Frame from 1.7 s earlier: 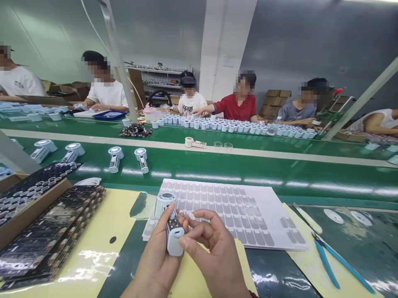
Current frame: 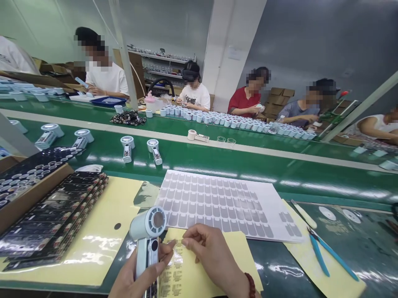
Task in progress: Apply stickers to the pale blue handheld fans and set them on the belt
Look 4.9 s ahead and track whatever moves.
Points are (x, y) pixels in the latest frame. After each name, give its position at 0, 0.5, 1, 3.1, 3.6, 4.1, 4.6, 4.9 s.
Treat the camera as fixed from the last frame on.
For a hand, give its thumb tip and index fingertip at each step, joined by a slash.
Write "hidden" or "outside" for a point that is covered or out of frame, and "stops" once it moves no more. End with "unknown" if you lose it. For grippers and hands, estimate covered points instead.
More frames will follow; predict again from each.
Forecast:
pale blue handheld fan: hidden hidden (157, 236) (208, 154) stops
pale blue handheld fan: (154, 151) (154, 151) (154, 151) (154, 151) (191, 139) (194, 192) (173, 223) (170, 224)
right hand: (183, 239)/(181, 242) (185, 237)/(183, 242) (183, 235)/(186, 242) (255, 197)/(251, 184) (254, 196)/(253, 185) (234, 215)/(236, 197) (179, 241)/(187, 217) (177, 242)/(184, 218)

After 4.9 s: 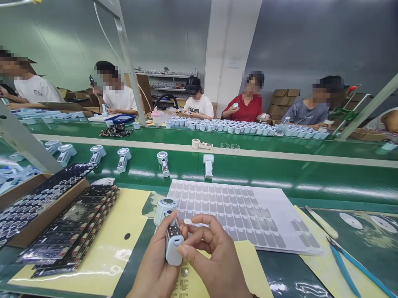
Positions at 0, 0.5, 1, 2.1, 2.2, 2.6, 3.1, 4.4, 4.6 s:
pale blue handheld fan: (170, 230) (172, 231) (160, 241) (183, 221) (183, 219) (175, 187) (166, 161) (174, 167) (174, 167)
pale blue handheld fan: (164, 163) (164, 163) (164, 163) (164, 163) (164, 163) (164, 163) (164, 163) (177, 229) (175, 232)
left hand: (178, 214)/(176, 217) (176, 217)/(176, 219) (174, 239)/(173, 231) (181, 208)/(185, 204) (182, 209)/(188, 203) (179, 195)/(181, 184) (172, 157)/(168, 155) (181, 215)/(179, 217) (179, 216)/(177, 219)
right hand: (180, 251)/(188, 226) (180, 252)/(188, 220) (193, 254)/(194, 259) (189, 241)/(191, 245) (192, 237)/(190, 241) (246, 208)/(242, 198) (268, 211)/(263, 200) (183, 254)/(190, 223) (182, 255)/(188, 223)

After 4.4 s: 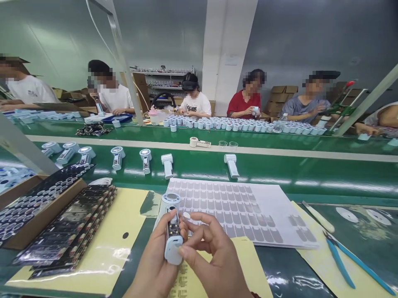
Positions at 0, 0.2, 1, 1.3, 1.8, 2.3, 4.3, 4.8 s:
pale blue handheld fan: (172, 228) (171, 229) (171, 229) (157, 230) (162, 244) (184, 222) (230, 165) (230, 165)
pale blue handheld fan: (146, 160) (146, 160) (146, 160) (146, 160) (146, 160) (146, 160) (166, 155) (184, 215)
left hand: (178, 213)/(176, 216) (176, 214)/(174, 217) (176, 218)/(174, 218) (165, 225)/(168, 220) (174, 241)/(177, 237) (183, 212)/(182, 207) (171, 157)/(171, 158) (185, 206)/(190, 203)
right hand: (180, 252)/(186, 221) (179, 253)/(185, 221) (174, 252)/(191, 210) (192, 245)/(193, 240) (192, 264)/(193, 268) (190, 241)/(192, 247) (274, 217)/(272, 206) (216, 238)/(224, 212)

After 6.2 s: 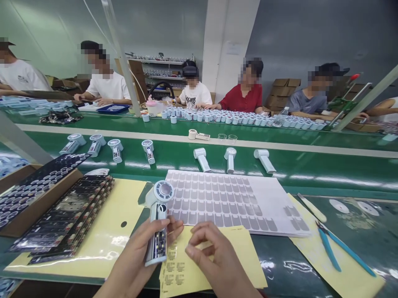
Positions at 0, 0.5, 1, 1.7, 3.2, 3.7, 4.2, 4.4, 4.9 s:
pale blue handheld fan: (159, 222) (165, 228) (195, 204) (206, 179) (190, 155) stops
pale blue handheld fan: (149, 151) (149, 151) (149, 151) (149, 151) (164, 200) (171, 222) (167, 222) (167, 220) (163, 219)
left hand: (169, 221)/(170, 215) (181, 228)/(179, 221) (184, 195)/(188, 191) (199, 197)/(195, 180) (166, 195)/(172, 193) (179, 208)/(174, 211) (174, 207)/(171, 212) (174, 207)/(171, 212) (169, 217)/(171, 209)
right hand: (190, 245)/(190, 247) (187, 264)/(190, 267) (191, 227)/(193, 235) (230, 197)/(223, 196) unknown

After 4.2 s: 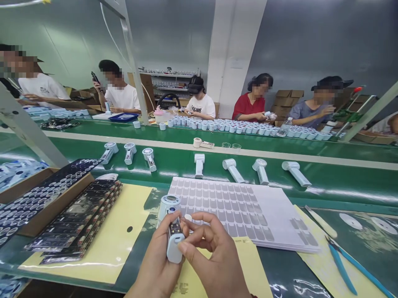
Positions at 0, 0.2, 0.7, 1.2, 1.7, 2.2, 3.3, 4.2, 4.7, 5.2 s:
pale blue handheld fan: (173, 228) (173, 227) (168, 225) (165, 235) (171, 229) (185, 213) (196, 158) (195, 162) stops
pale blue handheld fan: (149, 159) (149, 159) (149, 159) (149, 159) (149, 159) (149, 159) (149, 159) (177, 153) (163, 207) (168, 224)
left hand: (180, 213)/(177, 218) (180, 214)/(177, 218) (175, 223)/(177, 215) (178, 240)/(178, 232) (185, 227)/(185, 223) (182, 202)/(182, 199) (194, 154)/(192, 153) (177, 157)/(180, 160) (177, 202)/(182, 204) (180, 207)/(179, 208)
right hand: (182, 246)/(188, 222) (180, 246)/(187, 222) (193, 242)/(196, 236) (194, 280)/(189, 285) (199, 257)/(200, 268) (189, 233)/(191, 239) (255, 196)/(256, 188) (252, 188)/(248, 181) (255, 187)/(255, 181) (183, 247)/(195, 215)

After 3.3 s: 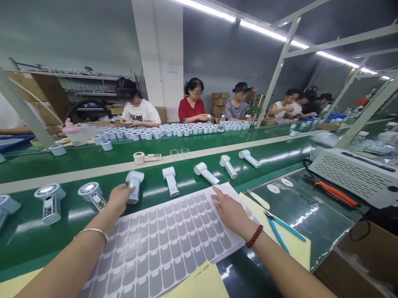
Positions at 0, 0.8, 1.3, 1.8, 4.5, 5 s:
pale blue handheld fan: (134, 185) (124, 197) stops
pale blue handheld fan: (93, 196) (108, 199) (127, 274) (125, 287) hidden outside
left hand: (132, 179)/(130, 179) (99, 197)/(106, 199) (82, 296)/(100, 286) outside unknown
right hand: (209, 203)/(208, 194) (205, 196)/(201, 188) (207, 194)/(207, 186) outside outside outside

